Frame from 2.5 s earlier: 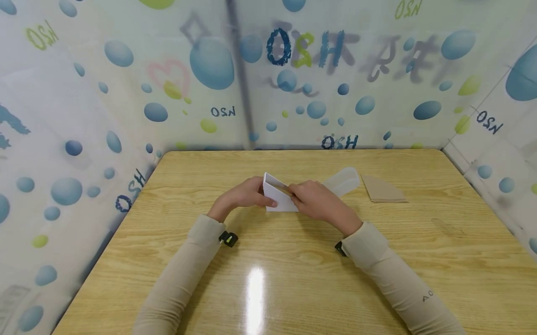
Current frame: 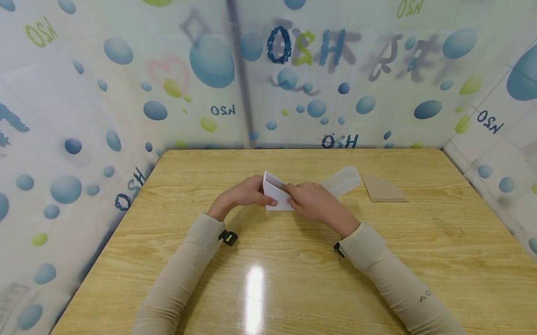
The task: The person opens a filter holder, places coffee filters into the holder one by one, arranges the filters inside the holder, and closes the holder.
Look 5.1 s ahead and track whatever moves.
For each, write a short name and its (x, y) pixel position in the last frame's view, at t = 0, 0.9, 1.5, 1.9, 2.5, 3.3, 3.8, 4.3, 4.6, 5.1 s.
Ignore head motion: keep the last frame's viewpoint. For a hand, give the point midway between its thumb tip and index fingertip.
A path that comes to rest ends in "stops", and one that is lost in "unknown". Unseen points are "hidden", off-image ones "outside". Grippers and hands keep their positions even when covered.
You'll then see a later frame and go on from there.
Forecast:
right hand: (282, 197) (291, 186) (314, 165) (329, 156) (346, 153) (359, 162) (363, 169) (363, 176) stops

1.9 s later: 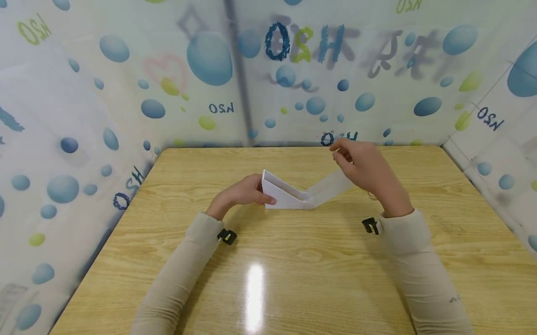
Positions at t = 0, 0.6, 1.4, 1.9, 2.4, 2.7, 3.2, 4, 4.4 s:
right hand: (328, 154) (345, 151) (358, 160) (362, 167) (362, 174) (361, 177) (362, 177) (372, 180) (377, 183)

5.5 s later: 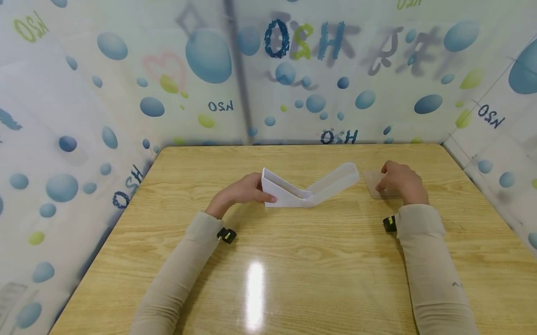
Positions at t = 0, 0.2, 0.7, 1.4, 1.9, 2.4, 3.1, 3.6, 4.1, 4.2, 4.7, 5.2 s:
brown paper coffee filter: (378, 185) (378, 185) (379, 185) (380, 185) (379, 179) (377, 171) (374, 162) (370, 161) (369, 157) (369, 157) (363, 156) (358, 155)
right hand: (378, 181) (378, 180) (381, 180) (384, 174) (384, 166) (382, 160) (378, 152) (373, 150) (374, 147) (372, 147) (365, 147) (361, 147)

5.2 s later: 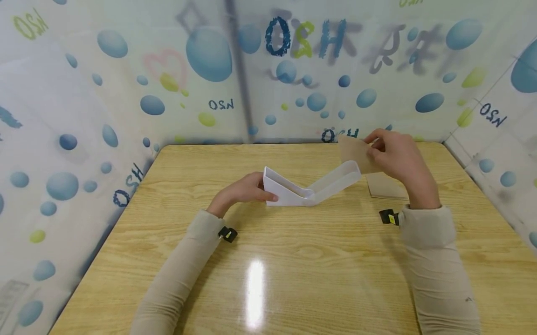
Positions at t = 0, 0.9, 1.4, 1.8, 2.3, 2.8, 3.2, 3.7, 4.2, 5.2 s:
brown paper coffee filter: (359, 154) (352, 156) (348, 156) (344, 155) (337, 157) (333, 158) (332, 158) (331, 158) (330, 157) (325, 158)
right hand: (362, 146) (356, 149) (354, 149) (350, 148) (343, 150) (340, 152) (340, 152) (338, 152) (338, 151) (333, 152)

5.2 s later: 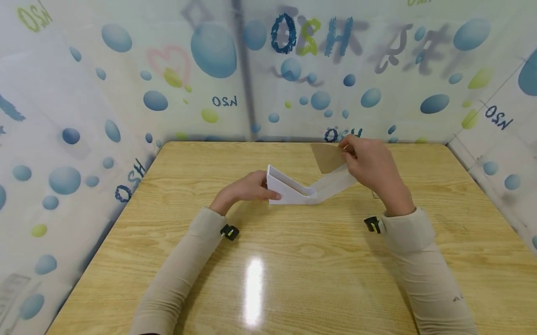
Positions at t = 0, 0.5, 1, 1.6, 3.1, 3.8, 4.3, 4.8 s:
brown paper coffee filter: (329, 157) (326, 157) (322, 159) (313, 164) (297, 173) (294, 175) (290, 178) (287, 181)
right hand: (338, 151) (335, 151) (330, 153) (319, 158) (302, 169) (300, 173) (296, 176) (293, 181)

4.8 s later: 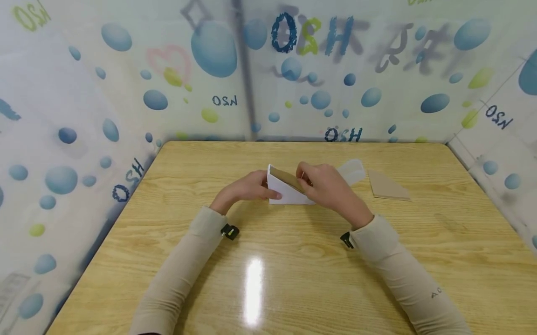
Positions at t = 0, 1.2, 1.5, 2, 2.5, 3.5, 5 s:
right hand: (293, 181) (292, 185) (292, 186) (292, 186) (291, 188) (302, 174) (329, 157)

